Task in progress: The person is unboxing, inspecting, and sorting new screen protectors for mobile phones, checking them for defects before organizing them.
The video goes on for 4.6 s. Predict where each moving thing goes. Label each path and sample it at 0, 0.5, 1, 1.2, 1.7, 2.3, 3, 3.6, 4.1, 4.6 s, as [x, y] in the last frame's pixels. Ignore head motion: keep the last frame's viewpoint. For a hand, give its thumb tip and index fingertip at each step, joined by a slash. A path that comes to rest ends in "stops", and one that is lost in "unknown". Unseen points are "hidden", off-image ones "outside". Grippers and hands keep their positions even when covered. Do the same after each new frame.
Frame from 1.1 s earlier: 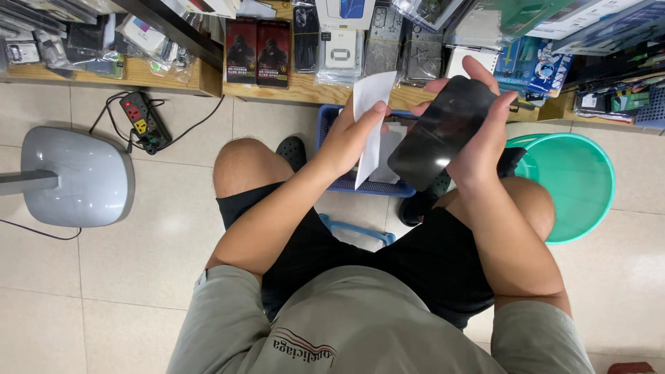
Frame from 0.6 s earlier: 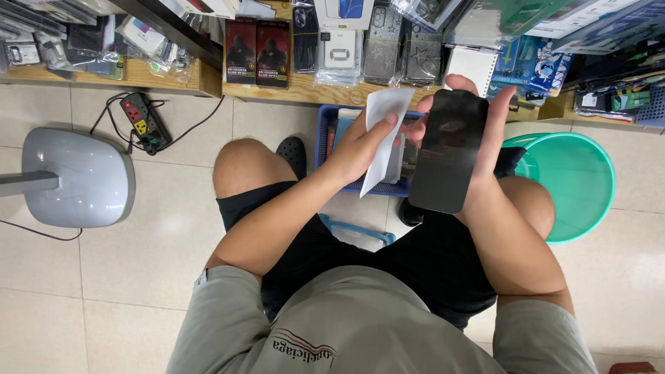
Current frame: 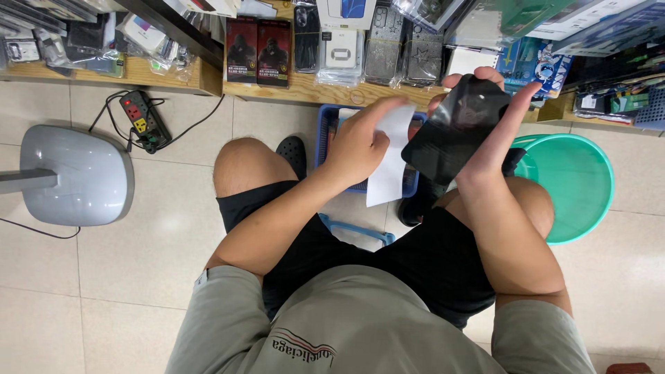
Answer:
black glass screen protector: [456, 130] [447, 115] [420, 123] [410, 125] [404, 130] [415, 120] [412, 115] [413, 109] [406, 113] [400, 107]
white paper sleeve: [388, 154] [418, 150] [400, 124] [392, 104] [387, 106] [361, 104] [351, 98] [347, 102] [342, 122] [342, 138]
left hand: [376, 136]/[401, 100] [414, 171]/[419, 107] [406, 169]/[396, 88] [400, 172]/[387, 88] [395, 172]/[388, 104] [384, 160]/[372, 83] [384, 143]/[368, 83] [385, 146]/[365, 80] [377, 137]/[363, 83] [377, 114]/[358, 90]
right hand: [536, 88]/[479, 79] [531, 112]/[499, 86] [469, 152]/[494, 79] [410, 172]/[483, 81] [410, 153]/[450, 81] [429, 151]/[468, 88] [427, 142]/[466, 85] [434, 142]/[469, 73] [434, 146]/[452, 86] [429, 120]/[432, 93]

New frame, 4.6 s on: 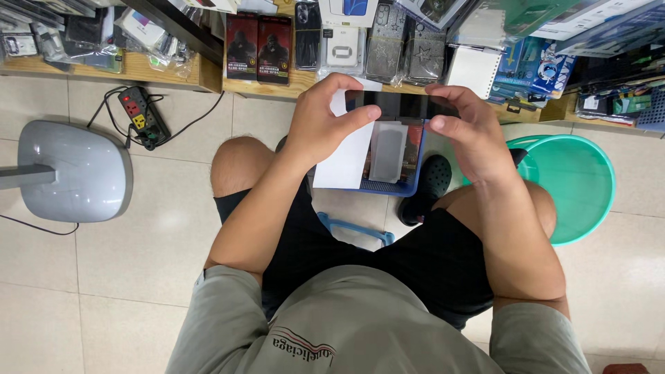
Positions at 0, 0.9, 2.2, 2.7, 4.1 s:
white paper sleeve: [344, 137] [346, 136] [359, 129] [361, 129] [361, 106]
left hand: [379, 113]/[360, 88] [380, 110]/[361, 89] [382, 126]/[366, 82] [385, 128]/[368, 81] [394, 139]/[386, 91]
right hand: [432, 120]/[435, 92] [433, 115]/[435, 91] [439, 116]/[448, 82] [438, 120]/[449, 82] [407, 166]/[441, 103]

